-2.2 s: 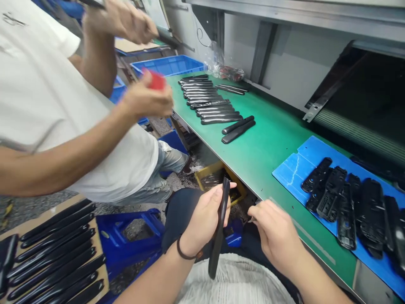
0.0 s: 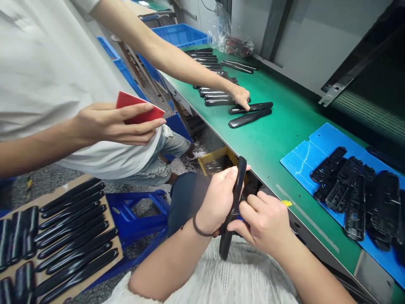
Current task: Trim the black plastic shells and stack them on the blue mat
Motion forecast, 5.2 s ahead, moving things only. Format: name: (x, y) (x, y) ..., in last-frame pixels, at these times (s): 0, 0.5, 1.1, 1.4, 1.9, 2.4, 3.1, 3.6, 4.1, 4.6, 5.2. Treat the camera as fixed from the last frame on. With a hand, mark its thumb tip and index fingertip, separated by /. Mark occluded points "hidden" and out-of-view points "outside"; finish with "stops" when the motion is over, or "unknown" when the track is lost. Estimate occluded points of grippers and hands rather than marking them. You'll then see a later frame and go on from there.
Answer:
black plastic shell: (234, 208) (230, 200) (219, 186) (212, 180) (218, 183) (226, 211) (232, 215) (240, 206) (242, 209) (245, 218) (242, 215)
yellow-handled trimming knife: (266, 209) (262, 214) (259, 218) (243, 207) (238, 213) (249, 211) (265, 209) (277, 210) (263, 206) (284, 206) (286, 204)
left hand: (240, 163)/(250, 167) (234, 157)/(244, 161) (211, 149)/(224, 153) (202, 150)/(213, 152) (207, 155)/(219, 156) (227, 194)/(226, 207) (234, 195)/(231, 208) (236, 188)/(236, 208) (239, 214)/(235, 218) (243, 230)/(237, 224) (242, 202)/(240, 218)
right hand: (228, 223)/(247, 217) (223, 236)/(245, 225) (220, 226)/(240, 230) (243, 208)/(236, 198) (227, 215)/(229, 214) (246, 219)/(236, 217) (227, 229)/(246, 225) (237, 214)/(251, 216) (250, 215)/(255, 207) (247, 229)/(263, 223) (249, 215)/(260, 210)

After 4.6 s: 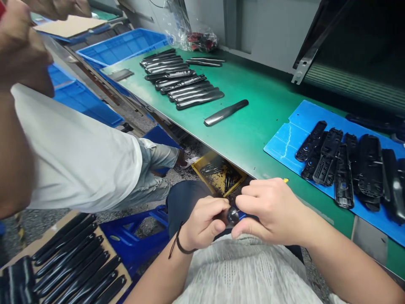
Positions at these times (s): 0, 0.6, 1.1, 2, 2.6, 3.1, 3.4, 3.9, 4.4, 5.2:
black plastic shell: (230, 215) (227, 213) (227, 220) (224, 201) (211, 184) (203, 183) (197, 184) (206, 182) (222, 209) (229, 209)
yellow-handled trimming knife: (265, 194) (267, 191) (269, 189) (256, 201) (250, 210) (252, 208) (245, 207) (234, 205) (238, 211) (263, 207)
left hand: (225, 230)/(226, 223) (223, 201)/(228, 217) (224, 196)/(230, 212) (213, 165)/(225, 183) (196, 146)/(209, 165) (181, 159)/(192, 166) (175, 164)/(185, 168) (183, 163)/(194, 168) (217, 195)/(216, 205) (224, 193)/(220, 204)
right hand: (226, 228)/(249, 216) (227, 213)/(245, 204) (227, 205)/(248, 203) (220, 222)/(239, 213) (213, 239)/(234, 222) (217, 220)/(237, 222) (241, 198)/(229, 190) (222, 207)/(224, 206) (231, 220)/(227, 208) (226, 222)/(247, 222)

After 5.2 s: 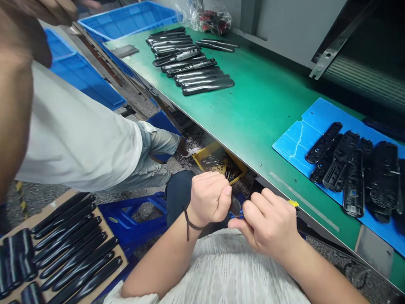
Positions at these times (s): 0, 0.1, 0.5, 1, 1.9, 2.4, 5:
black plastic shell: (234, 207) (233, 206) (233, 210) (233, 206) (238, 196) (241, 194) (224, 97)
yellow-handled trimming knife: (271, 209) (269, 209) (270, 209) (271, 209) (266, 198) (280, 195) (383, 192)
left hand: (229, 190)/(224, 201) (228, 191)/(224, 200) (226, 194)/(223, 202) (226, 190)/(224, 201) (235, 177)/(223, 198) (237, 176)/(227, 198) outside/(362, 148)
right hand: (230, 221)/(251, 222) (230, 224)/(249, 220) (229, 226)/(248, 222) (232, 220)/(250, 219) (237, 214)/(252, 203) (236, 206)/(257, 205) (373, 177)/(372, 173)

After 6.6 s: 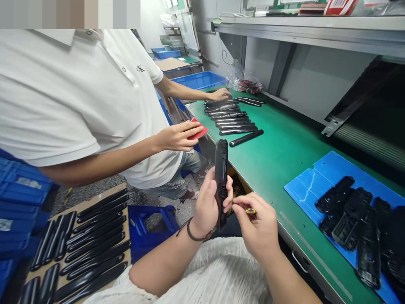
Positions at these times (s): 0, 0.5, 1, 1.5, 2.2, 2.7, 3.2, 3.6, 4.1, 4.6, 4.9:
black plastic shell: (221, 182) (227, 185) (238, 198) (249, 210) (247, 201) (246, 197) (241, 189) (229, 186) (224, 183) (238, 189) (239, 220)
yellow-handled trimming knife: (250, 210) (257, 206) (290, 195) (298, 193) (278, 207) (275, 211) (263, 219) (259, 221) (237, 217) (257, 223) (253, 226)
left hand: (216, 178)/(225, 175) (228, 184)/(232, 170) unknown
right hand: (236, 206)/(232, 204) (244, 195)/(244, 203) (256, 199)/(269, 194) (258, 195)/(275, 197) (240, 216)/(256, 211) (240, 218)/(254, 216) (224, 241)/(244, 229) (227, 225)/(241, 232) (226, 220)/(229, 214) (242, 219)/(245, 223) (238, 234)/(242, 224)

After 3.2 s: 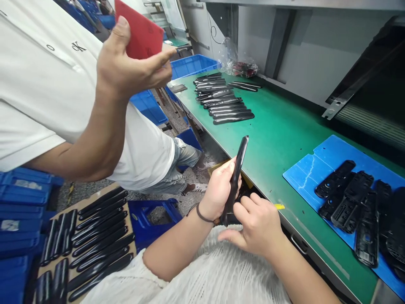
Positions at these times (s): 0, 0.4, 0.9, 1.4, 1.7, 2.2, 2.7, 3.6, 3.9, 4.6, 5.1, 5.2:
black plastic shell: (235, 179) (224, 176) (219, 174) (232, 179) (233, 211) (236, 218) (240, 211) (239, 216) (240, 218) (242, 212) (241, 203) (240, 203)
yellow-handled trimming knife: (259, 208) (255, 210) (232, 207) (253, 213) (248, 216) (270, 212) (279, 217) (289, 205) (292, 201) (275, 211) (268, 216) (267, 216)
left hand: (238, 160)/(245, 157) (223, 155)/(229, 155) (216, 153)/(223, 150) (215, 180)/(223, 162) (236, 192)/(231, 203) (242, 198)/(232, 208) (239, 188)/(236, 206) (247, 199)/(245, 215) (247, 196)/(246, 215) (247, 178)/(247, 199) (245, 167)/(246, 187) (244, 166)/(245, 186)
right hand: (218, 232)/(241, 219) (222, 215)/(238, 222) (221, 211)/(224, 205) (237, 210)/(240, 213) (233, 225)/(237, 214) (229, 232)/(249, 227) (234, 226)/(249, 215) (248, 206)/(267, 209) (249, 206)/(266, 207) (237, 218)/(252, 215) (232, 224)/(246, 222) (231, 223)/(245, 222)

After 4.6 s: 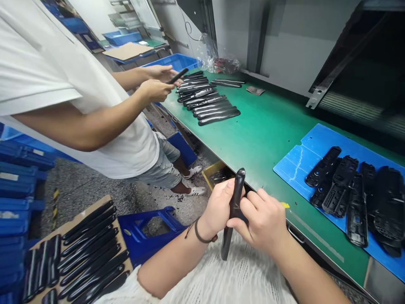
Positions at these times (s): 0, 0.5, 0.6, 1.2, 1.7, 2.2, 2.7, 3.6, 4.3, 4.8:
black plastic shell: (234, 213) (232, 203) (231, 204) (216, 186) (203, 180) (214, 152) (224, 125) stops
black plastic shell: hidden hidden hidden hidden hidden hidden hidden (274, 208) (199, 180) (202, 177)
yellow-handled trimming knife: (266, 208) (260, 213) (259, 213) (251, 219) (235, 203) (281, 215) outside (293, 219) (225, 235) (235, 220)
left hand: (234, 177)/(237, 199) (230, 167)/(235, 187) (229, 166)/(234, 186) (205, 151)/(214, 167) (191, 148)/(200, 160) unknown
right hand: (227, 221)/(244, 214) (223, 227)/(239, 222) (222, 227)/(238, 222) (211, 236)/(231, 230) (232, 208)/(230, 196) (277, 217)/(271, 202) (387, 122)/(399, 115) (277, 210)/(277, 202) (214, 221)/(211, 215) (226, 214)/(222, 203)

